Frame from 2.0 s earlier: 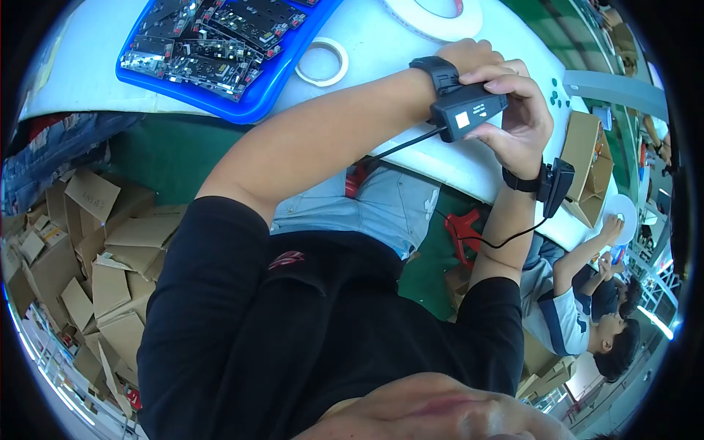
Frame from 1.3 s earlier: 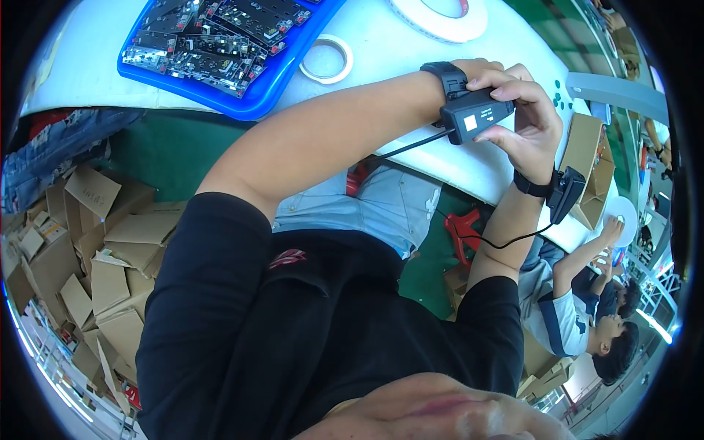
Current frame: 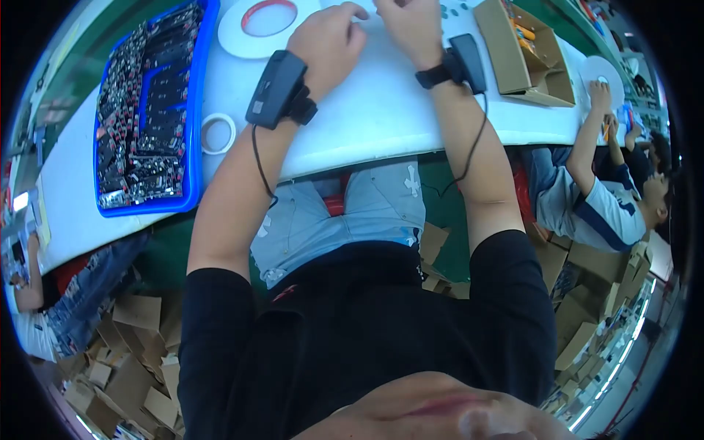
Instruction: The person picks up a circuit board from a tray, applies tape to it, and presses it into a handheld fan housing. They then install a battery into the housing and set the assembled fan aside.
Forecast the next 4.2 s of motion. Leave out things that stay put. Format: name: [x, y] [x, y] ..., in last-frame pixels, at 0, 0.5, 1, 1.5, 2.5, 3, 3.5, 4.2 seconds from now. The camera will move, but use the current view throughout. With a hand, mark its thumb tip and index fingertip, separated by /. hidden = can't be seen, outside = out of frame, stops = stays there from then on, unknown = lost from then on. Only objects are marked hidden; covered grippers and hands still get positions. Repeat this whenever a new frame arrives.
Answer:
left hand: [362, 33]/[360, 22] [396, 72]/[394, 56] [393, 67]/[386, 57] [351, 32]/[349, 30] [352, 34]/[346, 26] [347, 18]/[350, 14] [357, 27]/[354, 20] [358, 29]/[351, 29]
right hand: outside [362, 5]/[367, 1] [342, 17]/[343, 11] outside/[354, 5] [353, 7]/[354, 22] outside/[373, 15] [360, 4]/[382, 20] [363, 12]/[382, 20]

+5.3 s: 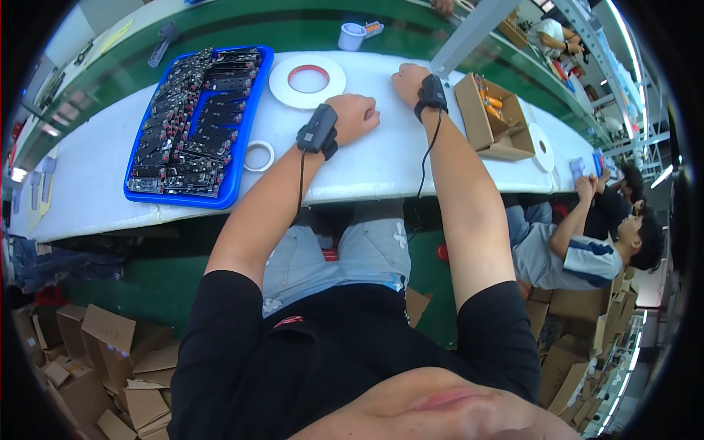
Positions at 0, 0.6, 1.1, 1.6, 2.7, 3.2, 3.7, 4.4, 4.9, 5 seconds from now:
large white tape roll: [308, 80] [308, 80] [308, 80] [308, 80] [311, 75] [325, 74] [338, 73] [315, 79] [321, 80] [321, 80]
handheld fan housing with orange battery: [359, 34] [337, 41] [391, 53] [383, 104] [370, 133] stops
small white piece of tape: hidden hidden hidden hidden hidden hidden [371, 95] [391, 153] [372, 166] [373, 166]
left hand: [373, 115]/[363, 120] [368, 109]/[364, 107] [369, 91]/[361, 93] [287, 72]/[287, 70] [320, 99]/[308, 82] [351, 99]/[337, 73] [353, 95]/[339, 75] [349, 101]/[349, 74] [365, 123]/[369, 93] [363, 126]/[369, 94]
right hand: [395, 76]/[401, 78] [338, 47]/[326, 24] [371, 26]/[392, 26] [368, 85]/[380, 72] [381, 98]/[382, 83] [359, 103]/[371, 78] [371, 102]/[385, 78] [393, 148]/[389, 126] [372, 153]/[370, 142] [373, 155]/[371, 145]

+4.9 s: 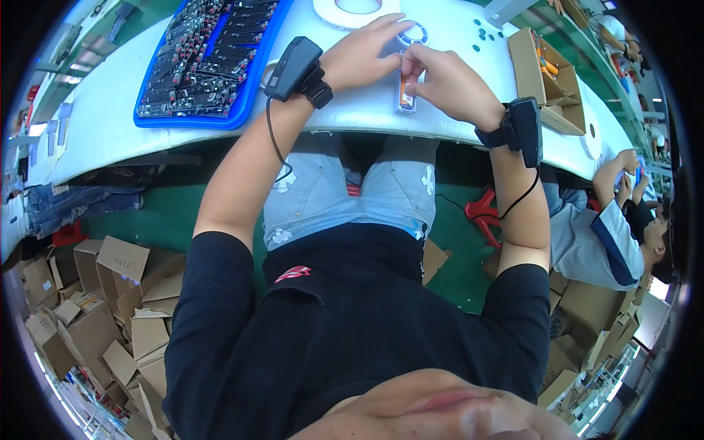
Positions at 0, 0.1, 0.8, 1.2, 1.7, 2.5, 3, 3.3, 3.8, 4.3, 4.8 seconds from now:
narrow black circuit board: hidden hidden hidden hidden hidden hidden outside [381, 25] [369, 37] [361, 34] [360, 48]
left hand: [406, 52]/[412, 21] [403, 56]/[412, 24] [399, 57]/[413, 23] [393, 48]/[405, 19] outside [254, 2]/outside outside [369, 30]/[369, 11] [369, 46]/[361, 36] [364, 39]/[355, 34] [362, 52]/[354, 44]
right hand: [410, 83]/[409, 72] [411, 86]/[410, 76] [412, 99]/[416, 83] [425, 85]/[425, 70] [464, 84]/[450, 77] [481, 107]/[477, 86] [482, 102]/[473, 83] [488, 95]/[472, 79] [506, 148]/[512, 130] [513, 173]/[518, 158] [522, 168]/[519, 154]

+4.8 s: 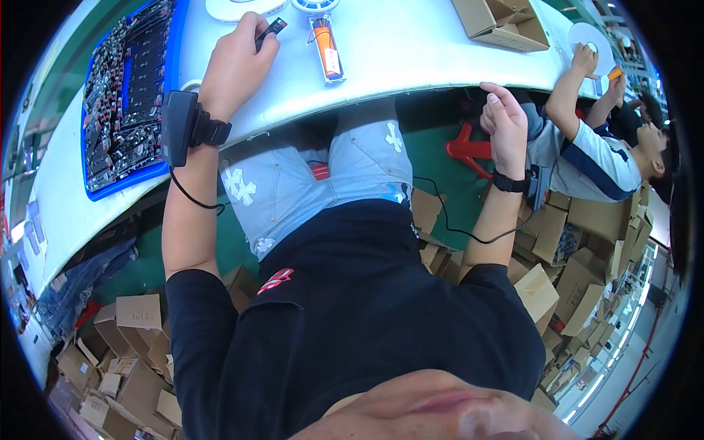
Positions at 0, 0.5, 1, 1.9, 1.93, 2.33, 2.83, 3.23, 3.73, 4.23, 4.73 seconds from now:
narrow black circuit board: [268, 33] [276, 37] [272, 43] [273, 30] [274, 29] [278, 31] [278, 35] [286, 33] [284, 48] stops
left hand: [271, 37]/[262, 32] [281, 38]/[272, 33] [285, 44]/[272, 35] [270, 28]/[283, 25] [271, 27]/[283, 27] [283, 34]/[287, 25] [286, 37]/[291, 28] [289, 33]/[295, 23] [297, 35]/[298, 25] [300, 38]/[297, 26] [291, 33]/[297, 27]
right hand: [489, 100]/[482, 85] [456, 81]/[456, 51] [384, 80]/[370, 52] [322, 43]/[309, 27] [317, 42]/[304, 27] [305, 33]/[305, 24] [319, 30]/[319, 28] [318, 25]/[320, 20] stops

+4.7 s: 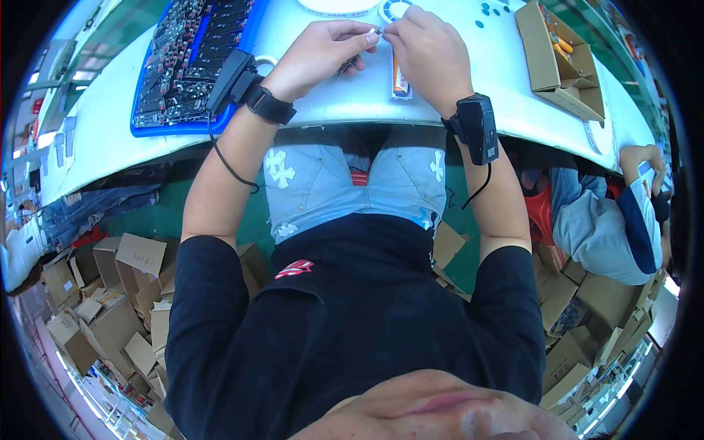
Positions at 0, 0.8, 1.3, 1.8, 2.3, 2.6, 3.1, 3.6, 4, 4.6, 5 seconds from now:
narrow black circuit board: [360, 52] [356, 52] [354, 51] [362, 57] [366, 56] [367, 57] [364, 59] [365, 58] [365, 54] [421, 54] [432, 59]
left hand: [371, 39]/[378, 35] [375, 43]/[378, 42] [370, 45]/[377, 41] [378, 44]/[384, 46] [377, 39]/[383, 40] [380, 38]/[385, 38] [379, 47]/[382, 49] [381, 42]/[387, 45] [381, 34]/[388, 37] [408, 56]/[410, 33] [404, 26]/[420, 12]
right hand: [393, 37]/[402, 39] [392, 40]/[386, 26] [410, 41]/[409, 27] [395, 41]/[392, 33] [397, 38]/[396, 29] [394, 37]/[397, 31] [397, 40]/[389, 32] [393, 44]/[391, 32] [395, 39]/[399, 30] [420, 47]/[430, 42] [429, 60]/[436, 56]

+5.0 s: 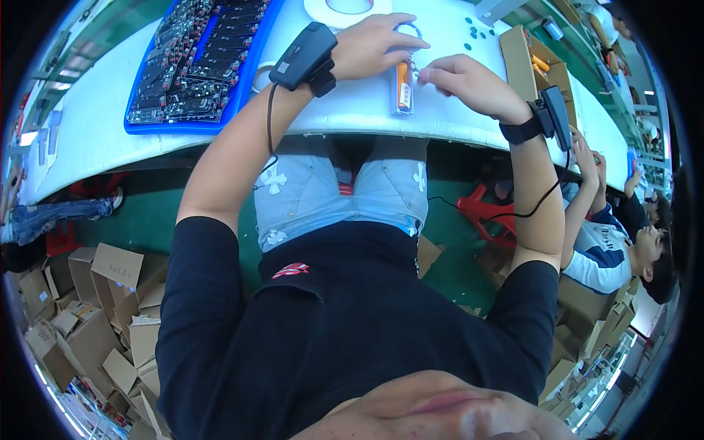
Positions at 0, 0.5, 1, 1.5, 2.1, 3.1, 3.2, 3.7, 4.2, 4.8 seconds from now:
handheld fan housing with orange battery: [405, 65] [403, 65] [408, 66] [408, 64] [409, 66] [405, 64] [405, 64] [403, 60] outside outside
narrow black circuit board: [426, 78] [432, 63] [426, 67] [415, 85] [424, 77] [408, 84] [407, 86] [403, 77] outside outside
left hand: [404, 46]/[419, 34] [403, 58]/[416, 39] [408, 59]/[415, 40] [392, 62]/[405, 52] [386, 55]/[403, 46] [406, 61]/[394, 18] [403, 54]/[397, 18] outside [395, 29]/[398, 26] [406, 42]/[405, 37]
right hand: [425, 79]/[429, 75] [423, 67]/[436, 58] [419, 72]/[435, 67] [406, 89]/[425, 87] [418, 86]/[431, 76] [412, 112]/[416, 72] [410, 113]/[414, 70] [391, 100]/[414, 73] outside outside

